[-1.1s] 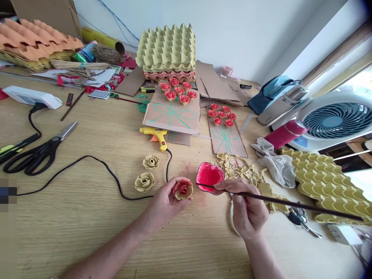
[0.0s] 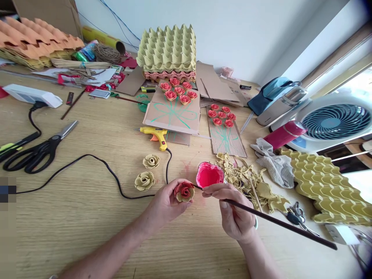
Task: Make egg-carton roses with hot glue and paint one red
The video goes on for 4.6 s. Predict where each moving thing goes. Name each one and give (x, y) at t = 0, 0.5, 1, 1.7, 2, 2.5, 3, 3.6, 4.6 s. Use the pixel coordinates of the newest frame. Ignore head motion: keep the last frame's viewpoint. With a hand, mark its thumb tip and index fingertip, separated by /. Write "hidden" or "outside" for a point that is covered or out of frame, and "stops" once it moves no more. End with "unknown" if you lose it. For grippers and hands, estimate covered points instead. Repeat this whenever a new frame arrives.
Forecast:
partly red egg-carton rose: (184, 192) (183, 189) (183, 190) (182, 187) (180, 185) (182, 186) (179, 184) (185, 193) (185, 191)
long dark paintbrush: (262, 215) (267, 216) (266, 226) (268, 228) (270, 221) (252, 188) (248, 185) (267, 221) (267, 235)
left hand: (194, 203)/(193, 189) (193, 199)/(190, 184) (193, 199)/(191, 185) (195, 200)/(189, 185) (192, 195)/(186, 182) (191, 198)/(187, 181) (189, 195)/(185, 178) (191, 203)/(192, 185) (193, 201)/(191, 184)
right hand: (222, 202)/(212, 199) (224, 203)/(215, 200) (222, 206)/(212, 202) (224, 207)/(214, 204) (226, 206)/(216, 203) (227, 189)/(217, 186) (226, 189)/(215, 187) (225, 206)/(212, 203) (225, 212)/(215, 207)

